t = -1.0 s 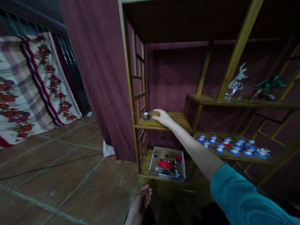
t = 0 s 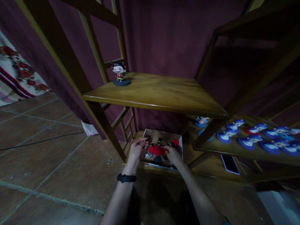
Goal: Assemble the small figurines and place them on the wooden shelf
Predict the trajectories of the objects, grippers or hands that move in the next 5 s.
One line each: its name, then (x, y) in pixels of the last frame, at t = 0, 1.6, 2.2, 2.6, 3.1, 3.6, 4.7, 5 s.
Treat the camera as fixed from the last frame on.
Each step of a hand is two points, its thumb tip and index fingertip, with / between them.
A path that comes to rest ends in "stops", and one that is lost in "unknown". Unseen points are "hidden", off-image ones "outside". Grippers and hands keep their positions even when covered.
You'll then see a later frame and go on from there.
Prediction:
white-haired cat-eared figurine: hidden (149, 155) (157, 148) (160, 144) (161, 144) (162, 146) (164, 145) (164, 145)
round red base: hidden hidden (146, 143) (151, 144) (153, 145) (151, 146) (159, 145) (159, 146)
right hand: (166, 152)/(163, 149) (151, 155)/(147, 152) (155, 150)/(154, 148) (159, 146)/(160, 143) (161, 145)/(159, 142) (162, 150)/(160, 146) (163, 146)/(161, 143) (163, 147)/(161, 143)

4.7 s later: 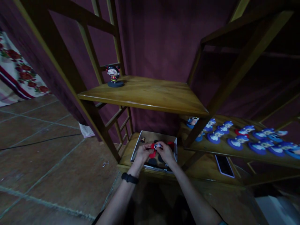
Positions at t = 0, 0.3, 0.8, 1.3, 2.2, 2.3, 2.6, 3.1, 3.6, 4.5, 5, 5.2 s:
white-haired cat-eared figurine: (158, 146) (158, 146) (157, 148) (155, 146) (153, 146) (152, 146) (153, 144) (152, 143) (152, 143) (152, 146) (155, 148) (155, 149)
left hand: (155, 152)/(155, 147) (155, 150)/(155, 147) (153, 149)/(151, 147) (152, 148)/(152, 147) (152, 149)/(151, 147) (151, 148)/(150, 146) (151, 148)/(151, 145) (152, 149)/(152, 144) (153, 150)/(151, 145) (152, 148)/(151, 146) (153, 149)/(152, 146) (152, 146)/(152, 145)

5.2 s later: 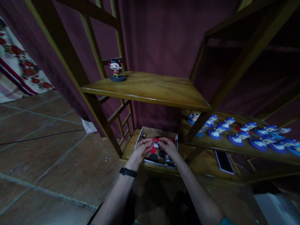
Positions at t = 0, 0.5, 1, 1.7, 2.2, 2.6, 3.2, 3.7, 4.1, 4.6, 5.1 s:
white-haired cat-eared figurine: (156, 144) (156, 143) (157, 140) (158, 142) (155, 139) (155, 139) (155, 139) (155, 141) (156, 146) (155, 151) (144, 70)
round red base: (155, 142) (156, 146) (155, 143) (157, 147) (156, 144) (155, 144) (155, 143) (155, 146) (153, 148) (152, 153) (139, 81)
left hand: (153, 142)/(153, 140) (153, 143)/(152, 142) (154, 144)/(152, 143) (155, 143)/(156, 141) (153, 142)/(152, 140) (152, 142)/(151, 140) (152, 140)/(152, 141) (152, 144)/(151, 142) (153, 150)/(152, 145) (146, 151)/(146, 146) (141, 147)/(141, 144)
right hand: (158, 142)/(158, 140) (159, 141)/(158, 140) (158, 143)/(157, 141) (158, 144)/(157, 142) (159, 142)/(159, 140) (158, 143)/(158, 141) (159, 141)/(157, 143) (157, 145)/(157, 143) (156, 150)/(156, 145) (153, 156)/(154, 150) (133, 78)/(141, 70)

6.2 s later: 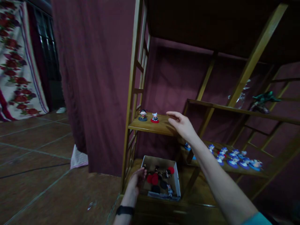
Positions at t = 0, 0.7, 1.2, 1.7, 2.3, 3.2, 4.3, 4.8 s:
black-haired figurine with red buns: hidden hidden hidden hidden hidden (175, 164) (171, 165) (169, 165)
round dark base: hidden hidden hidden hidden hidden (163, 177) (165, 167) (163, 167)
left hand: (144, 171)/(143, 168) (146, 166)/(146, 163) (146, 164)/(145, 161) (144, 164)/(144, 161) (144, 164)/(144, 161) (164, 179)/(164, 177) (163, 168)/(163, 167) (163, 167)/(162, 167)
right hand: (169, 122)/(166, 116) (162, 179)/(159, 175) unknown

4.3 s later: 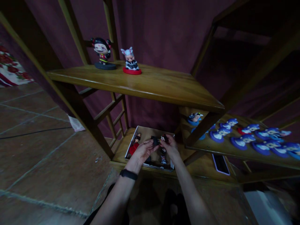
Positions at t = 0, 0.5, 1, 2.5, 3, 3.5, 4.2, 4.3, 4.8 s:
black-haired figurine with red buns: (164, 139) (162, 140) (162, 140) (158, 141) (158, 140) (159, 141) (158, 141) (159, 141) (153, 140)
right hand: (161, 141)/(164, 136) (161, 141)/(163, 136) (161, 141)/(163, 137) (157, 142)/(160, 138) stops

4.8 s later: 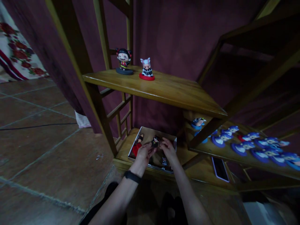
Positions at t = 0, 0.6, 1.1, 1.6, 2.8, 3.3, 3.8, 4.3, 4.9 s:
black-haired figurine with red buns: (156, 141) (156, 141) (155, 142) (155, 143) (154, 143) (152, 145) (159, 175) outside (163, 218)
round dark base: (156, 147) (156, 148) (155, 148) (155, 149) (154, 148) (153, 153) (160, 189) outside outside
left hand: (152, 144)/(152, 144) (154, 146)/(153, 142) (154, 146)/(153, 144) (154, 147)/(153, 145) (152, 145)/(150, 143) (151, 150)/(150, 148) (154, 189)/(153, 176) outside outside
right hand: (161, 144)/(161, 139) (159, 144)/(157, 143) (158, 145)/(157, 145) (157, 146)/(157, 147) (157, 147)/(156, 141) (160, 154)/(157, 146) (173, 201)/(166, 176) outside outside/(173, 213)

